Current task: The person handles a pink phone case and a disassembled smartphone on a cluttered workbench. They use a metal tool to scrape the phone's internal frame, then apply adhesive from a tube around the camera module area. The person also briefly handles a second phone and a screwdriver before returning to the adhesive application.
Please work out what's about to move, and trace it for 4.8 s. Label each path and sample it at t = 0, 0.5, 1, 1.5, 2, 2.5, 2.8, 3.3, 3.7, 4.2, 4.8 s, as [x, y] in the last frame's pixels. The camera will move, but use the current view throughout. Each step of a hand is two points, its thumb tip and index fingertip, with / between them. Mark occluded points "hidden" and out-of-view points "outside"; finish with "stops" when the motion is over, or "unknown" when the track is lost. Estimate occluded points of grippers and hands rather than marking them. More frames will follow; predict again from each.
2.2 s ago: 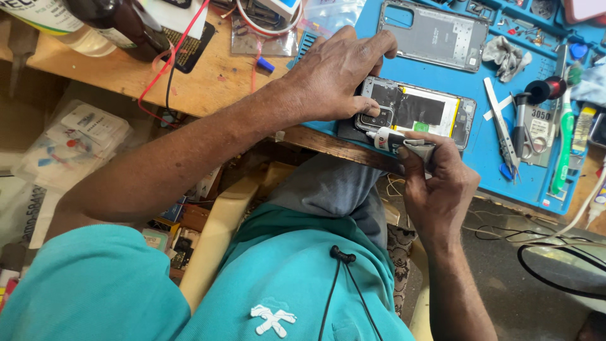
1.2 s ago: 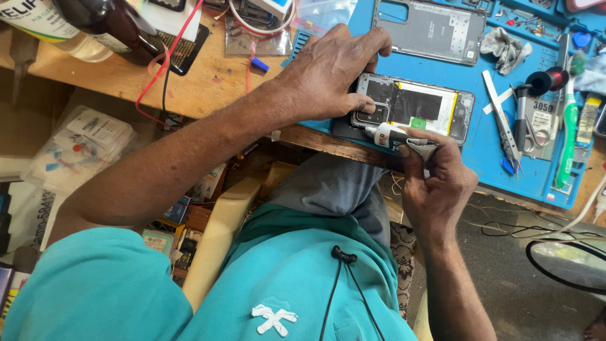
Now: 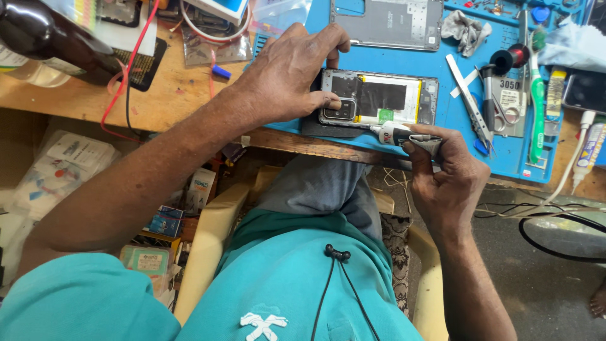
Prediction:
adhesive tube: [405, 136] [418, 140] [433, 141] [446, 143] [460, 145] [541, 151] [526, 163] [505, 179] [451, 156] [441, 145] [353, 114]
small blue tube cap: [221, 72] [221, 72] [221, 72] [221, 72] [221, 72] [221, 72] [220, 66] [219, 56] [356, 110] [301, 89] [234, 64]
thin pink rubber strip: [211, 80] [211, 80] [211, 80] [211, 80] [211, 80] [211, 80] [245, 91] [306, 113] [361, 131] hidden hidden
left hand: [335, 105]/[342, 49] [334, 109]/[339, 50] [334, 110]/[339, 50] [333, 110]/[339, 52] [334, 109]/[338, 50] [337, 99]/[342, 39] [259, 42]/[253, 21] [225, 72]/[222, 50] [343, 122]/[344, 105] [241, 21]/[228, 6] [227, 71]/[238, 63]
right hand: [407, 142]/[416, 129] [419, 145]/[428, 132] [434, 147]/[444, 134] [446, 149]/[458, 137] [460, 150]/[475, 138] [538, 158]/[548, 155] [554, 188]/[539, 172] [525, 199]/[518, 175] [456, 174]/[457, 149] [436, 155]/[442, 137] [362, 123]/[357, 100]

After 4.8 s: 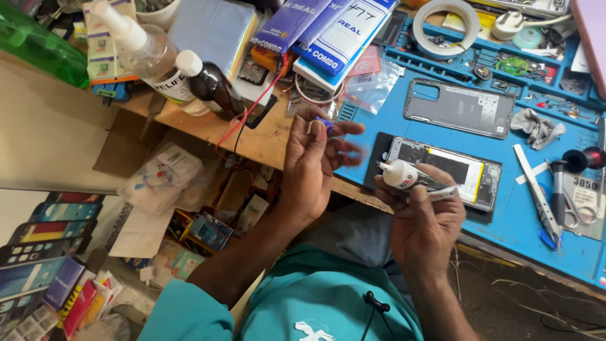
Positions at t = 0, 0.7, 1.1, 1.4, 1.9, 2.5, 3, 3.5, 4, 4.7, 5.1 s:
adhesive tube: [415, 180] [387, 156] [387, 158] [387, 158] [387, 160] [387, 161] [389, 166] [365, 174] [298, 112] stops
small blue tube cap: [324, 123] [331, 129] [335, 132] [335, 132] [337, 134] [338, 135] [345, 141] [325, 164] [267, 113] stops
silver phone back cover: [459, 108] [459, 108] [459, 108] [459, 108] [459, 108] [459, 108] [459, 108] [459, 108] [457, 104] [466, 123] [449, 150]
left hand: [317, 127]/[326, 122] [324, 133]/[328, 127] [322, 133]/[330, 128] [325, 134]/[334, 130] [325, 135]/[334, 131] [328, 136]/[335, 130] [337, 142]/[344, 136] [331, 168]/[337, 160] [283, 123]/[281, 103] [369, 131]/[380, 112] [405, 136]/[410, 113]
right hand: [422, 189]/[420, 168] [397, 165]/[392, 145] [395, 167]/[392, 148] [394, 168]/[390, 150] [393, 170]/[390, 151] [394, 171]/[391, 153] [385, 176]/[394, 157] [363, 182]/[370, 165] [457, 130]/[466, 87] [506, 141]/[503, 138] [457, 192]/[469, 161]

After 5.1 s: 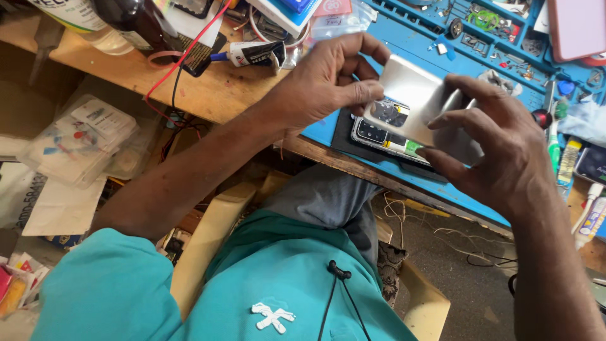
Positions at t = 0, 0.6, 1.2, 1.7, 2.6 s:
silver phone back cover: [421, 109] [404, 128] [405, 131] [418, 123] [404, 107]
smartphone body: [402, 135] [402, 135] [405, 133] [412, 128] [400, 108]
left hand: [378, 92]/[385, 65] [345, 107]/[356, 84] [348, 124]/[361, 98] [378, 157]/[385, 130] [395, 104]/[394, 70]
right hand: [423, 153]/[439, 122] [413, 170]/[405, 132] [415, 172]/[402, 125] [398, 167]/[425, 111] [405, 152]/[410, 141]

